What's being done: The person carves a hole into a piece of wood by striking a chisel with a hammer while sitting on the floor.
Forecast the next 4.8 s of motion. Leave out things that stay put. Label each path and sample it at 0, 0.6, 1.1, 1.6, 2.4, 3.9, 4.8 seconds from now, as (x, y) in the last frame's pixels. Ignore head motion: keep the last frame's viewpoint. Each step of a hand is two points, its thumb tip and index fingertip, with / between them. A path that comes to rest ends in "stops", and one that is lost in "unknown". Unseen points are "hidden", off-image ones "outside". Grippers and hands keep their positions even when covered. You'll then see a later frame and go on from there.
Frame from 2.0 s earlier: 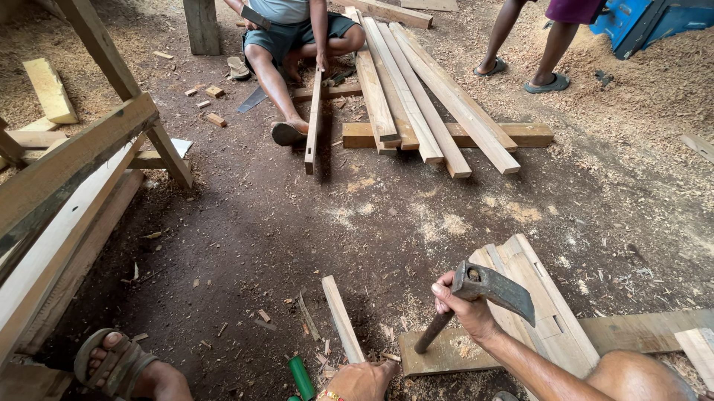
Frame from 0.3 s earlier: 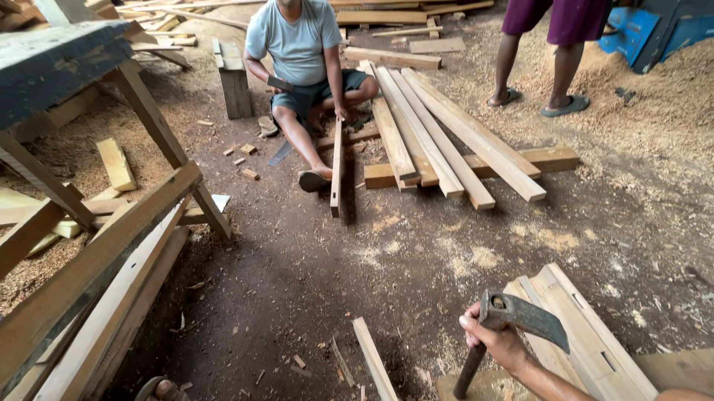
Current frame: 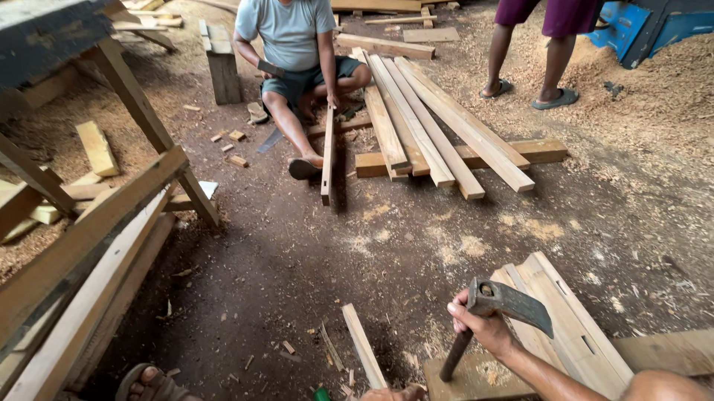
adze-style hammer with dark wooden handle: (491, 303) (493, 307) (498, 304) (500, 308) (510, 298) (481, 308) (494, 298)
green-handled chisel with metal cap: hidden hidden hidden hidden hidden (381, 395) (336, 398)
left hand: outside/(421, 386) outside/(424, 389) (418, 386)/(388, 337) (462, 338)/(447, 285) (424, 327)/(413, 254) (401, 380)/(389, 387) (336, 397)/(317, 395)
right hand: (453, 309)/(455, 310) (453, 313)/(455, 315) (457, 310)/(461, 315) (459, 314)/(464, 319) (462, 296)/(469, 302) (436, 316)/(442, 318) (456, 302)/(462, 304)

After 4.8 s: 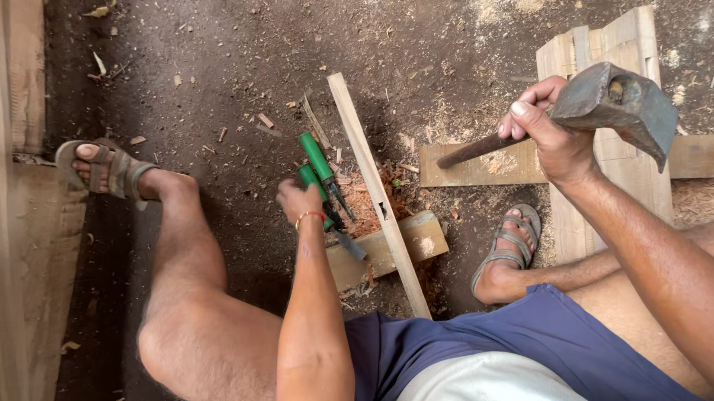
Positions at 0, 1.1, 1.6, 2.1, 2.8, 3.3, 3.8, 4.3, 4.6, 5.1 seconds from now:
adze-style hammer with dark wooden handle: (591, 107) (588, 104) (606, 93) (575, 110) (580, 104) (577, 104) (575, 104) (568, 111) (527, 157) (492, 210)
green-handled chisel with metal cap: (312, 186) (309, 178) (328, 129) (407, 181) (406, 191) (408, 198) (408, 198) (408, 200) (407, 201) (400, 200)
left hand: (312, 186)/(290, 182) (322, 182)/(299, 179) (351, 149)/(335, 125) (423, 200)/(421, 182) (416, 215)/(424, 193) (414, 223)/(425, 201) (413, 224)/(425, 201) (412, 224)/(424, 203) (408, 226)/(422, 204) (407, 226)/(423, 196)
right hand: (519, 105)/(526, 108) (512, 103)/(517, 106) (531, 89)/(536, 91) (501, 114)/(509, 113) (506, 106)/(511, 105) (503, 106)/(510, 105) (503, 107)/(509, 105) (493, 112)/(501, 114) (455, 175)/(468, 161) (446, 210)/(444, 202)

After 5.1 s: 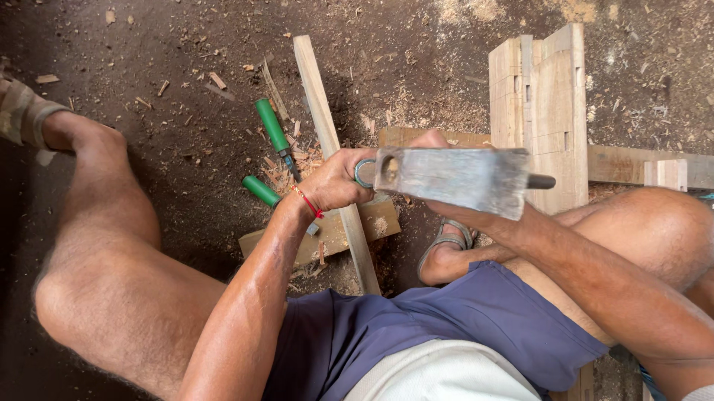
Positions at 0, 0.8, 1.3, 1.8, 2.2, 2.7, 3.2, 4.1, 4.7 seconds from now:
adze-style hammer with dark wooden handle: (452, 178) (444, 182) (411, 175) (415, 173) (416, 173) (484, 164) (553, 144) (521, 110) (505, 119)
green-handled chisel with metal cap: (364, 174) (359, 180) (348, 180) (347, 183) (344, 179) (360, 189) (354, 184) (375, 168) (373, 171)
left hand: (369, 200)/(386, 171) (368, 205)/(381, 179) (369, 204)/(384, 174) (365, 204)/(377, 177) (371, 199)/(378, 169) (362, 206)/(375, 190) (365, 198)/(367, 183) (379, 190)/(389, 166) (377, 193)/(387, 171)
right hand: (410, 177)/(409, 168) (401, 184)/(397, 176) (395, 183)/(390, 173) (391, 184)/(389, 174) (388, 182)/(386, 171) (408, 162)/(416, 149) (447, 154)/(466, 142) (454, 148)/(465, 134) (435, 156)/(444, 147)

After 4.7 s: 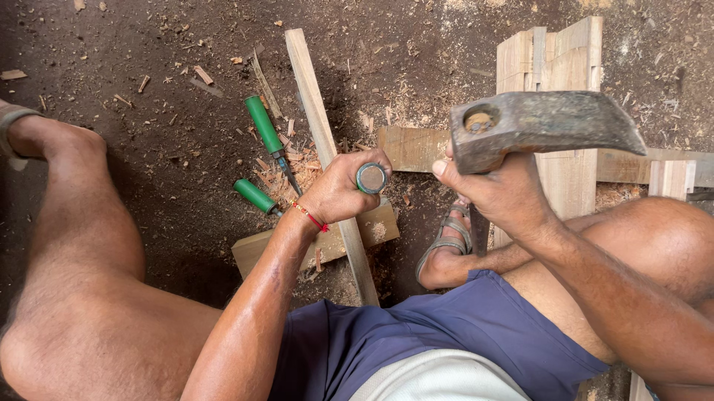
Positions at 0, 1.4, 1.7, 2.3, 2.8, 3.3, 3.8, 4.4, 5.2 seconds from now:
adze-style hammer with dark wooden handle: (519, 127) (434, 196) (401, 194) (388, 188) (496, 163) (536, 96) (529, 85) (521, 83) (513, 86)
green-handled chisel with metal cap: (370, 178) (345, 184) (346, 186) (346, 190) (347, 193) (345, 182) (345, 183) (344, 183) (377, 155)
left hand: (375, 202)/(386, 179) (377, 203)/(380, 180) (371, 208)/(374, 181) (369, 207)/(374, 180) (354, 208)/(359, 194) (353, 199)/(358, 188) (355, 201)/(362, 185) (350, 196)/(357, 186) (381, 178)/(394, 152)
right hand: (439, 166)/(449, 157) (389, 206)/(396, 195) (376, 200)/(387, 186) (390, 183)/(386, 176) (422, 158)/(440, 163) (473, 93)/(479, 98) (462, 82)/(472, 87) (445, 86)/(457, 91) (442, 90)/(455, 91)

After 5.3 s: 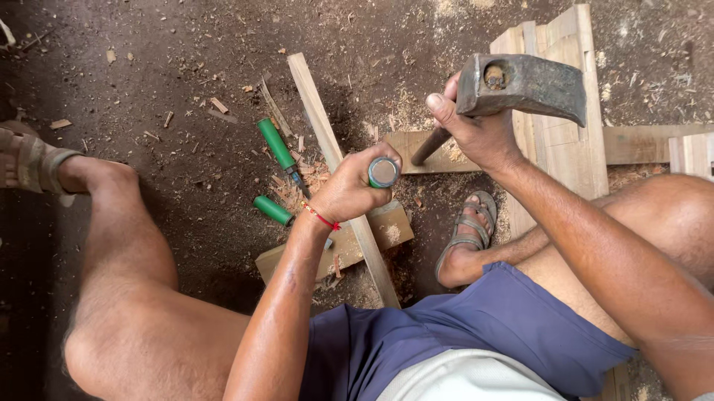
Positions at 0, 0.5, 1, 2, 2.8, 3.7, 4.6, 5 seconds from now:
adze-style hammer with dark wooden handle: (504, 89) (509, 91) (486, 112) (412, 180) (461, 167) (515, 108) (418, 180) (415, 182)
green-handled chisel with metal cap: (383, 173) (371, 176) (369, 176) (350, 182) (367, 197) (366, 176) (354, 185) (350, 184)
left hand: (388, 195)/(398, 169) (380, 198)/(388, 176) (375, 201)/(386, 178) (386, 198)/(382, 176) (368, 210)/(375, 194) (378, 196)/(382, 173) (389, 194)/(380, 180) (388, 197)/(381, 183)
right hand: (433, 102)/(447, 103) (436, 103)/(448, 105) (411, 132)/(422, 136) (396, 188)/(389, 175) (406, 178)/(410, 166) (438, 116)/(459, 109) (397, 179)/(407, 177) (391, 182)/(389, 182)

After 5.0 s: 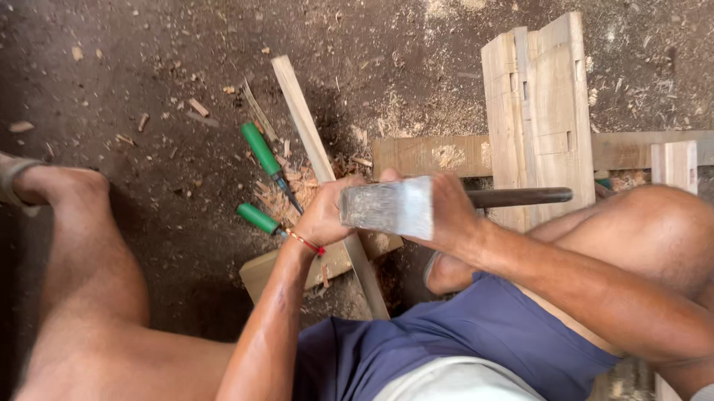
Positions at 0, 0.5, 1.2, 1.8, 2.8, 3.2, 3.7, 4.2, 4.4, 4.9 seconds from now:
adze-style hammer with dark wooden handle: (407, 205) (407, 217) (504, 139) (533, 121) (532, 123) (532, 123) (530, 125) (527, 126) (527, 128) (456, 175)
green-handled chisel with metal cap: (340, 203) (347, 204) (335, 212) (296, 227) (331, 245) (330, 247) (331, 246) (332, 244) (331, 243) (330, 238)
left hand: (379, 216)/(372, 201) (371, 218)/(366, 201) (354, 230)/(359, 215) (341, 220)/(307, 198) (352, 250)/(350, 240) (351, 251)/(349, 242) (352, 251)/(351, 241) (352, 251)/(352, 241) (351, 251)/(350, 240) (351, 244)/(350, 234)
right hand: (382, 204)/(380, 204) (382, 225)/(389, 202) (426, 145)/(446, 144) (460, 122)/(478, 121) (454, 126)/(473, 122) (453, 128)/(472, 122) (451, 129)/(469, 125) (448, 132)/(467, 127) (447, 133)/(466, 129) (403, 204)/(399, 182)

